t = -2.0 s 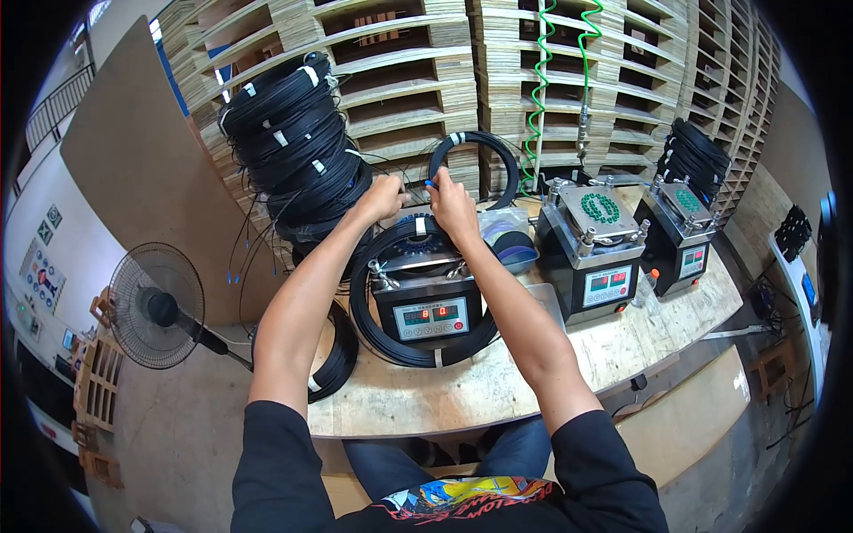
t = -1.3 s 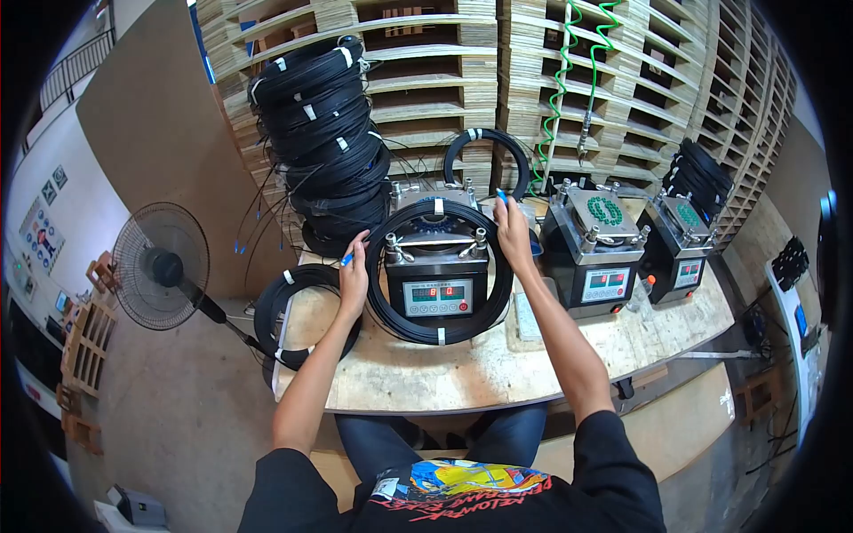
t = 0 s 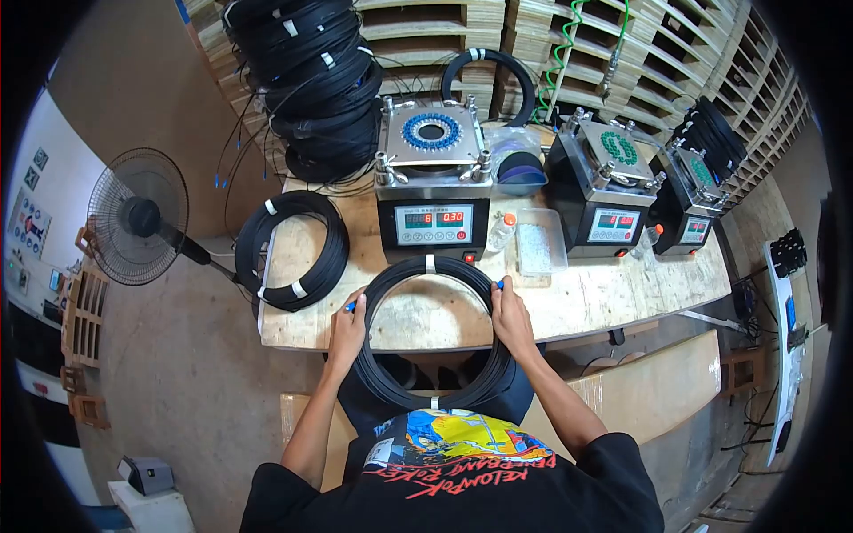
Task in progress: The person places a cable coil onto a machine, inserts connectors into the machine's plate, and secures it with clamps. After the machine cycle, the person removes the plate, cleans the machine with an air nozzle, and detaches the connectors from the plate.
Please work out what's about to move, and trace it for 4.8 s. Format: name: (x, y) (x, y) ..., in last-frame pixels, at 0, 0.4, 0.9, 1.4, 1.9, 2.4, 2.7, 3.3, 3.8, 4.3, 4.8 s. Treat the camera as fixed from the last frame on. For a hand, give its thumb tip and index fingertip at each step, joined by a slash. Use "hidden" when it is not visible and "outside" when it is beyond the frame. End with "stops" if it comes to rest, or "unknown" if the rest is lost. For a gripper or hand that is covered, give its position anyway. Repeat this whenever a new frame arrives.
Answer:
square metal plate with blue socket ring: (432, 133) (432, 133) (432, 133) (431, 135) (429, 115) (400, 102) (399, 96) (382, 94) stops
left hand: (361, 296)/(364, 288) (369, 307)/(364, 300) (376, 290)/(363, 277) (395, 148)/(389, 136) (402, 137)/(396, 121) (378, 135)/(384, 109) (378, 131)/(379, 113) (380, 129)/(374, 121) (385, 121)/(349, 83) (378, 129)/(372, 97) (380, 132)/(380, 103)
right hand: (495, 288)/(503, 289) (479, 306)/(496, 301) (485, 288)/(495, 277) (472, 138)/(475, 135) (468, 107)/(467, 94) (407, 78)/(421, 63) (417, 74)/(424, 59) (454, 114)/(452, 110) (454, 117)/(451, 116) (593, 84)/(588, 81) (605, 97)/(610, 80)

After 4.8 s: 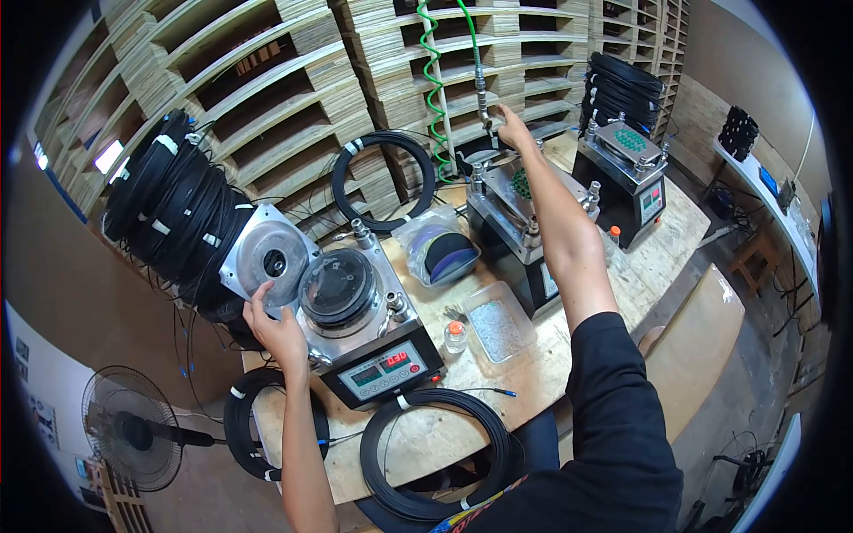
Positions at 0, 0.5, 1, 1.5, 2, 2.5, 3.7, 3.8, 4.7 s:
metal air nozzle on green hose: (486, 120) (472, 126) (388, 182) (363, 257) (320, 283) (301, 291) (312, 324) (327, 322) (396, 291)
left hand: (284, 313)/(268, 285) (282, 313)/(272, 289) (281, 310)/(271, 289) (280, 311)/(270, 293) (280, 311)/(264, 290) (277, 312)/(240, 290) (271, 310)/(243, 290) (276, 309)/(260, 288) (334, 318)/(343, 300)
right hand: (498, 125)/(494, 103) (463, 133)/(479, 102) (402, 181)/(405, 164) (387, 207)/(377, 186) (335, 252)/(334, 219) (323, 257)/(319, 236) (337, 285)/(320, 261) (350, 287)/(331, 263) (396, 260)/(387, 229)

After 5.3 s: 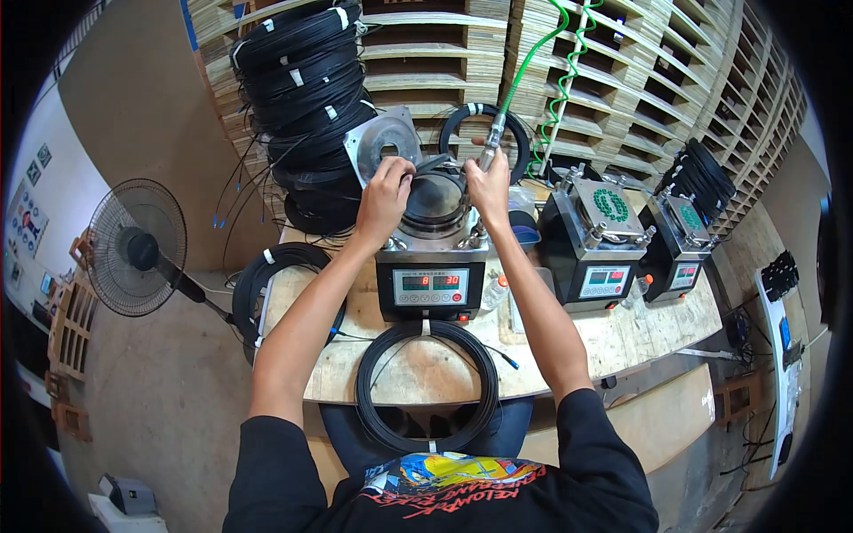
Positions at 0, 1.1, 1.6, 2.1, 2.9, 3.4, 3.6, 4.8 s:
metal air nozzle on green hose: (485, 160) (526, 181) (527, 181) (523, 178) (508, 167) (612, 145) (619, 138) (589, 133)
round dark polishing pad: (429, 165) (435, 192) (437, 195) (436, 195) (429, 198) stops
left hand: (409, 177)/(411, 166) (421, 213)/(430, 201) (435, 216)/(431, 190) (426, 209)/(431, 185) (388, 182)/(399, 156) (374, 188)/(366, 150) (375, 190)/(371, 154) (378, 190)/(378, 168)
right hand: (469, 160)/(477, 146) (505, 174)/(513, 158) (507, 174)/(513, 158) (503, 173)/(509, 154) (494, 161)/(497, 153) (597, 138)/(607, 142) (607, 134)/(618, 126) (493, 305)/(504, 278)

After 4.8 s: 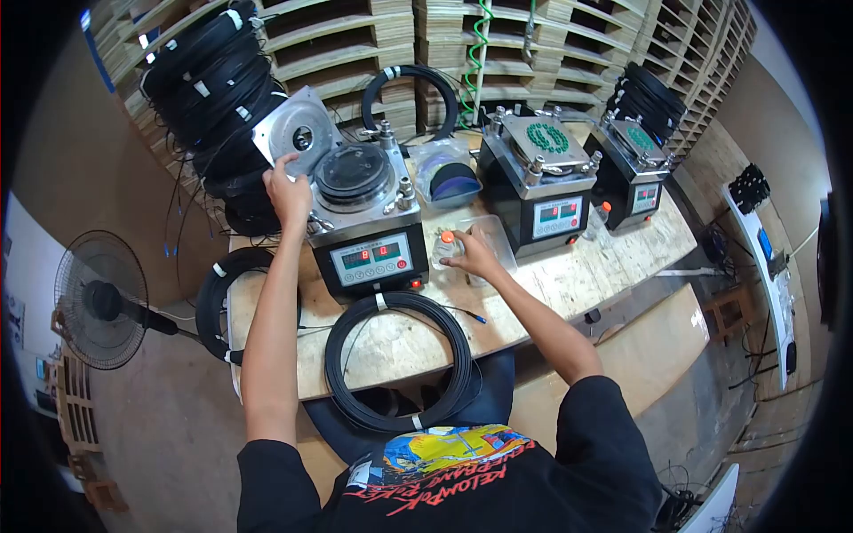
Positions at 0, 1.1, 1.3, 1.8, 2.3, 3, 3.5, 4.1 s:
square metal plate with blue socket ring: (297, 135) (294, 136) (294, 136) (292, 135) (294, 135) (296, 136) (296, 137) (327, 136)
small clear bottle with orange cap: (446, 248) (360, 163) (324, 164) (360, 133) (370, 155) (449, 242) (447, 248) (444, 255)
left hand: (297, 177)/(293, 155) (299, 177)/(293, 158) (298, 178)/(294, 158) (298, 178)/(294, 158) (298, 178)/(295, 158) (292, 169)/(270, 163) (299, 167)/(293, 166) (292, 164)/(309, 125)
right hand: (443, 265)/(450, 234) (382, 145)/(363, 138) (343, 154)/(324, 146) (364, 138)/(363, 130) (397, 159)/(380, 140) (441, 257)/(454, 233) (441, 244)/(452, 222) (368, 124)/(364, 131)

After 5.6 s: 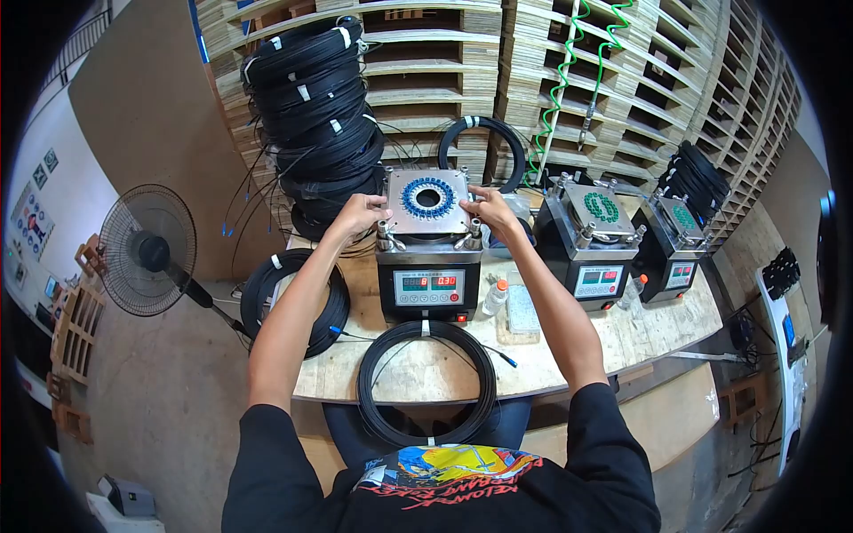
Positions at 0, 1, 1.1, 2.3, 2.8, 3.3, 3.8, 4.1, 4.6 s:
left hand: (392, 214)/(387, 202) (389, 211)/(384, 197) (389, 216)/(384, 192) (406, 226)/(401, 189) (419, 182)/(398, 169) (398, 195)/(395, 182) (369, 322)/(378, 306) (354, 360)/(368, 342) (348, 367)/(348, 360)
right hand: (460, 202)/(465, 189) (465, 206)/(467, 194) (464, 222)/(464, 198) (454, 191)/(459, 170) (445, 181)/(454, 169) (451, 191)/(452, 179) (494, 317)/(486, 312) (497, 369)/(492, 351) (504, 357)/(507, 351)

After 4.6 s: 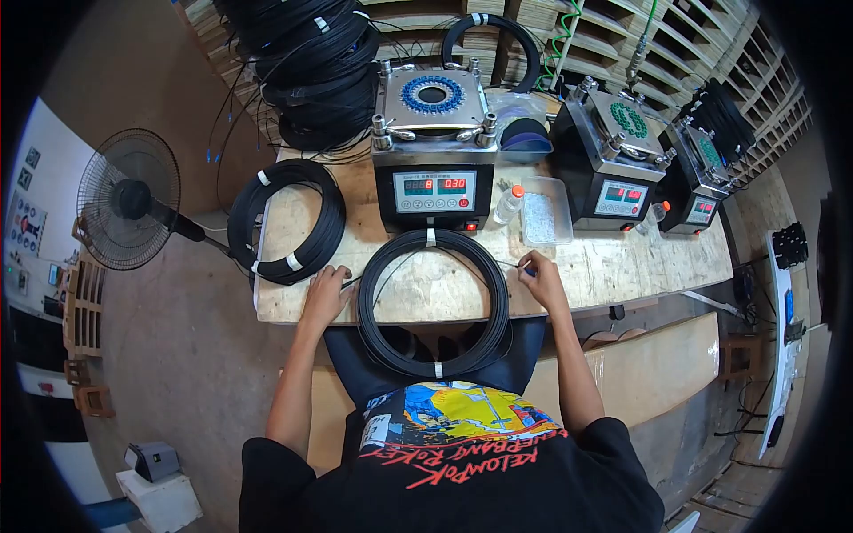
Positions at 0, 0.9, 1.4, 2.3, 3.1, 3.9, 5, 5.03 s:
left hand: (346, 286)/(346, 278) (428, 240)/(428, 228) (445, 243)/(446, 226) (454, 257)/(455, 244) (465, 255)/(471, 248) (461, 259)/(464, 252) (468, 256)/(467, 248) (468, 256)/(467, 248)
right hand: (518, 273)/(521, 266) (451, 241)/(448, 229) (446, 244)/(445, 233) (507, 222)/(499, 213) (528, 236)/(528, 226) (534, 217)/(536, 217) (477, 246)/(473, 239) (477, 247)/(473, 239)

